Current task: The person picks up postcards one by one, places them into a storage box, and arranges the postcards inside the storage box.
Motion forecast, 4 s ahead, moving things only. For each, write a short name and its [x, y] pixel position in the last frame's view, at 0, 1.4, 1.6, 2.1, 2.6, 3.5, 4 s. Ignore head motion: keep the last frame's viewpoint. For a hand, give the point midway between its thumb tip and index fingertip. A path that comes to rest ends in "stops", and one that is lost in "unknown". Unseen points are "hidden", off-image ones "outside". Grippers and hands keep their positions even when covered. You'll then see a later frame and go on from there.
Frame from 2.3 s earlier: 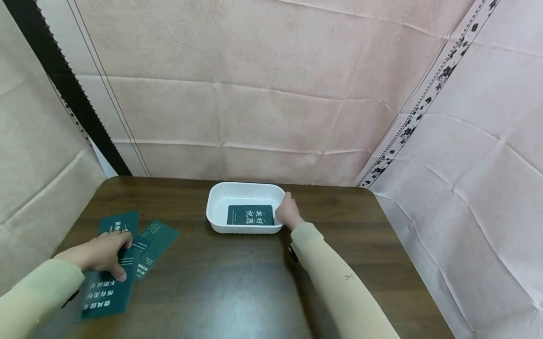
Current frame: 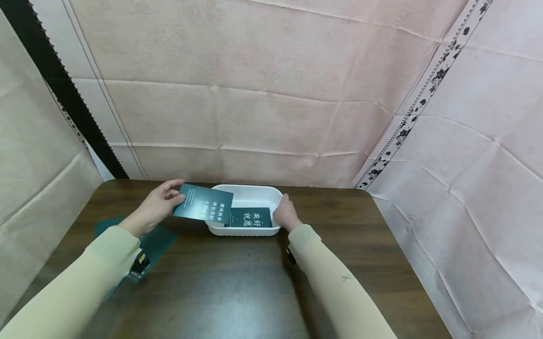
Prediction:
teal postcard with three columns of white text: [204, 203] [248, 213] [248, 215] stops
left hand: [182, 188] [232, 203] [232, 207] [232, 213] [232, 214] [237, 207] [210, 202]

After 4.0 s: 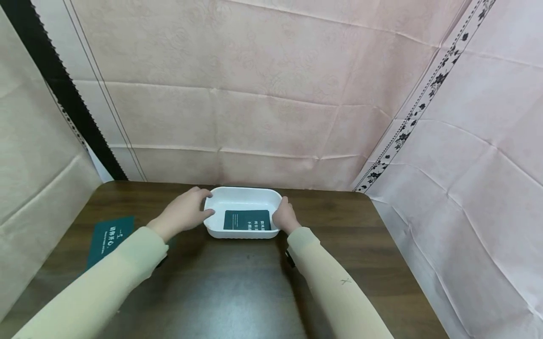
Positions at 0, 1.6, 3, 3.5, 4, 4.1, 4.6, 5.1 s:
teal postcard with white text and small emblem: hidden [114, 269] [112, 269] [121, 257] [130, 245] [132, 242] [162, 205] [193, 192]
left hand: [210, 204] [116, 248] [115, 248] unknown

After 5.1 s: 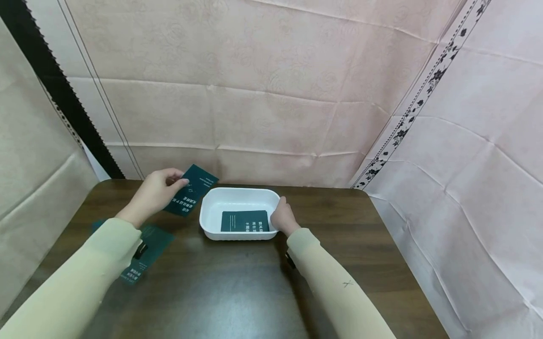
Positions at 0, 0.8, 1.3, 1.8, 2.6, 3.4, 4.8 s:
teal postcard with white text and small emblem: [190, 190] [233, 200] [238, 212] [235, 217] [240, 218] [246, 220] [244, 223]
left hand: [185, 179] [233, 191] [243, 203] [241, 208] [237, 209] [240, 215] [235, 213]

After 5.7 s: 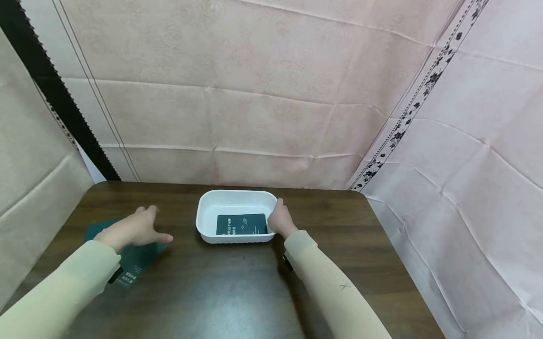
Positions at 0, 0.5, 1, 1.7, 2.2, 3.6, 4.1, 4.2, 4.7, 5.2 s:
green postcard with small white text: [137, 258] [137, 256] [137, 257] [139, 256] [140, 255] [139, 249] [142, 229] [145, 222] [166, 201] [198, 189]
left hand: [164, 225] [133, 242] [133, 248] [135, 250] [135, 251] [135, 234] [138, 213] [139, 208] [155, 193] [185, 183]

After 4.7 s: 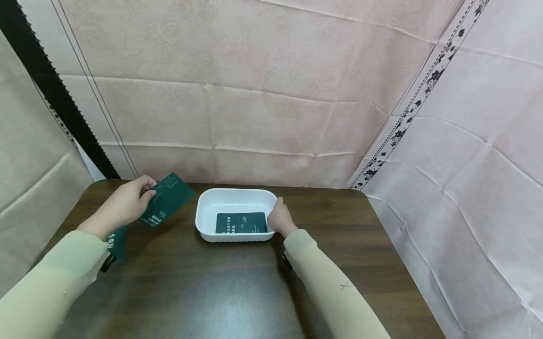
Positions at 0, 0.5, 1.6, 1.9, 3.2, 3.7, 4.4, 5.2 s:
green postcard with small white text: [164, 200] [196, 187] [235, 210] [234, 217] [241, 221] stops
left hand: [153, 191] [184, 182] [231, 200] [235, 206] [234, 215] [238, 217] [238, 217] [233, 209]

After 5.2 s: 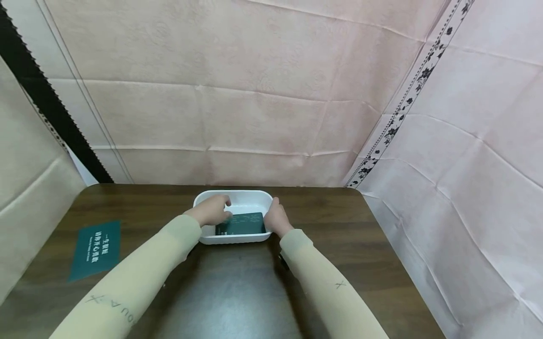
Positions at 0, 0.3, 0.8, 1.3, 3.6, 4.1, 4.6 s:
teal postcard with two columns of bold text: [96, 250] [96, 250] [96, 250] [97, 248] [105, 244] [113, 238] [121, 232]
left hand: [229, 210] [212, 204] [155, 216] [97, 233] [95, 241] unknown

